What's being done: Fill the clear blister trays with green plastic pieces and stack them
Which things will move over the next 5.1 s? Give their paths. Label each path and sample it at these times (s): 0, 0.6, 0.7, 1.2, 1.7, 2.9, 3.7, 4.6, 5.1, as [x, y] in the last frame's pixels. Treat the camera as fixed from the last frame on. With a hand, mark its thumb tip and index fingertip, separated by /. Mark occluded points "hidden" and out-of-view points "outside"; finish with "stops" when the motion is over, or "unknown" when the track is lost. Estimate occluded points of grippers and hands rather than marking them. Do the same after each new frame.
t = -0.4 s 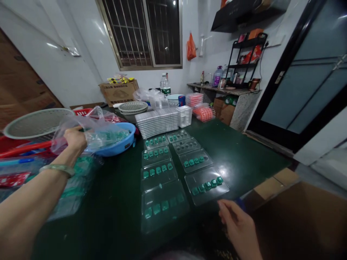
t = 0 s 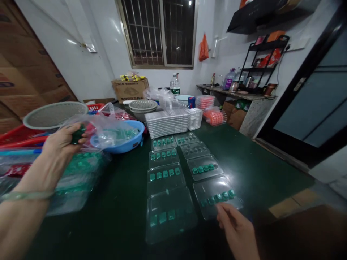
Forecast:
handful of green plastic pieces: hidden [159, 194] [161, 194] [163, 200] [163, 202] [164, 202] [164, 197] [172, 191] [173, 195]
small green plastic piece: hidden hidden hidden hidden hidden [173, 189] [216, 164] [218, 166] [208, 168]
right hand: [219, 210]/[217, 209] [172, 192]/[167, 185] [174, 193]/[169, 186] [174, 191]/[172, 194] [174, 189]/[172, 192] [181, 194]/[175, 187] [219, 163]/[218, 161] [220, 167]/[218, 165] [184, 187]/[176, 182]

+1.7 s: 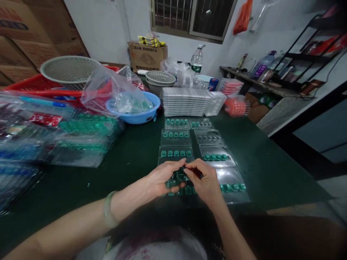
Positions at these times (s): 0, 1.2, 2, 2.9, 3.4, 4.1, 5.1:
handful of green plastic pieces: [176, 178] [176, 178] [176, 174] [185, 170] [185, 174] [179, 174] [180, 177]
small green plastic piece: hidden [191, 170] [230, 154] [231, 157] stops
left hand: [187, 159]/[186, 165] [187, 165]/[187, 169] [186, 160]/[189, 166] [189, 155]/[196, 164] [187, 153]/[195, 164] [189, 160]/[191, 162] [193, 162]/[189, 167]
right hand: [189, 169]/[186, 171] [195, 175]/[190, 167] [233, 154]/[231, 152] [232, 158]/[230, 156] [198, 169]/[191, 163] [199, 165]/[196, 164] [192, 170]/[192, 172]

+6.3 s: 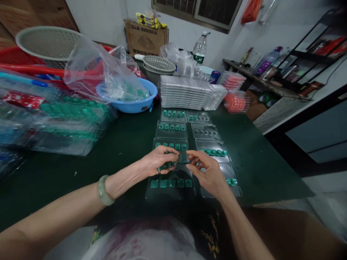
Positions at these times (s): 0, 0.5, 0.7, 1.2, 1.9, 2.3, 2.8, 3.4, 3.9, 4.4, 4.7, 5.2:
handful of green plastic pieces: [166, 165] [169, 164] [172, 162] [170, 158] [163, 153] [166, 156] [168, 161] [166, 161] [171, 159] [174, 153] [164, 152] [170, 149]
small green plastic piece: [183, 157] [182, 162] [183, 163] [199, 137] [196, 132] stops
small green plastic piece: hidden hidden hidden hidden hidden hidden hidden [178, 149] [184, 147] [203, 131] [200, 130] [199, 131]
left hand: [182, 158]/[182, 158] [184, 162]/[184, 162] [182, 160]/[185, 158] [182, 147]/[181, 150] [169, 138]/[175, 144] [169, 138]/[179, 146] [171, 140]/[181, 148] [176, 146]/[177, 151] [181, 146]/[182, 150] [181, 139]/[184, 146] [171, 138]/[176, 144] [169, 136]/[176, 140]
right hand: [189, 165]/[185, 156] [186, 167]/[183, 161] [186, 167]/[184, 162] [201, 138]/[199, 135] [197, 131]/[196, 131] [194, 131]/[196, 131] [174, 153]/[178, 157] [180, 148]/[183, 152] [189, 149]/[187, 146] [203, 134]/[202, 132] [203, 130]/[200, 128] [201, 132]/[199, 127]

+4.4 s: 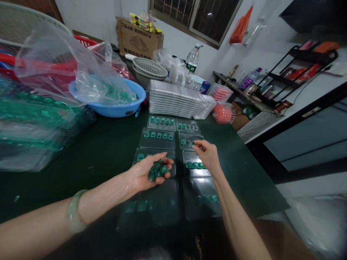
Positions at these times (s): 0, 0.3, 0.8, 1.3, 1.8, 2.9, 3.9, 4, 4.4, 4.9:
handful of green plastic pieces: [158, 170] [147, 169] [154, 165] [152, 175] [152, 181] [142, 176] [148, 164] [149, 166] [149, 168] [142, 170]
small green plastic piece: hidden hidden hidden hidden [167, 172] [202, 141] [193, 144] stops
small green plastic piece: hidden hidden hidden hidden hidden hidden hidden hidden [156, 170] [208, 141]
left hand: [168, 154]/[171, 162] [156, 152]/[161, 160] [154, 150]/[162, 155] [160, 158]/[164, 163] [167, 168]/[166, 169] [159, 163]/[160, 165] [148, 150]/[157, 153] [150, 151]/[157, 154] [151, 153]/[158, 157] [150, 157]/[155, 160]
right hand: [192, 148]/[191, 144] [192, 141]/[189, 139] [190, 144]/[188, 138] [164, 171]/[165, 171] [171, 176]/[167, 169] [203, 142]/[202, 140] [172, 159]/[170, 154] [156, 173]/[156, 167] [159, 174]/[153, 167] [208, 143]/[209, 139]

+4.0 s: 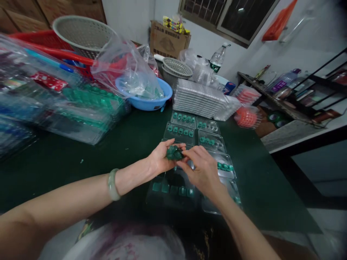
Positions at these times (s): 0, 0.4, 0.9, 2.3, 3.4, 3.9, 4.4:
handful of green plastic pieces: [174, 153] [174, 156] [169, 156] [170, 154] [177, 166] [179, 157] [175, 165]
small green plastic piece: hidden [181, 157] [230, 141] [220, 141] [190, 157] [188, 157] [190, 161]
left hand: [176, 141]/[182, 144] [177, 142]/[183, 147] [177, 145]/[181, 149] [179, 146]/[181, 147] [191, 160]/[188, 159] [185, 161]/[186, 161] [190, 162]/[188, 162]
right hand: [183, 160]/[182, 155] [184, 161]/[180, 154] [230, 143]/[230, 139] [221, 140]/[220, 141] [189, 161]/[187, 160] [192, 163]/[186, 156] [195, 165]/[191, 156]

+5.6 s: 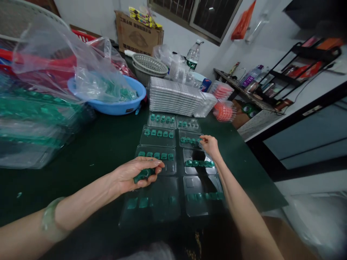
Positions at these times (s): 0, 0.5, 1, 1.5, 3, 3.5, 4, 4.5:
handful of green plastic pieces: [144, 175] [147, 168] [152, 173] [152, 176] [151, 186] [164, 178] [152, 165] [156, 161]
small green plastic piece: hidden hidden hidden hidden [171, 174] [184, 170] [201, 140] [199, 142]
left hand: [161, 163]/[163, 166] [159, 153]/[163, 161] [154, 147]/[166, 162] [159, 153]/[164, 165] [170, 171]/[169, 174] [176, 162]/[177, 171] [162, 151]/[166, 158] [158, 143]/[167, 152]
right hand: [201, 140]/[200, 137] [198, 141]/[198, 142] [174, 162]/[171, 161] [162, 181]/[157, 175] [175, 171]/[171, 173] [191, 169]/[188, 165] [203, 140]/[201, 138] [198, 141]/[197, 132]

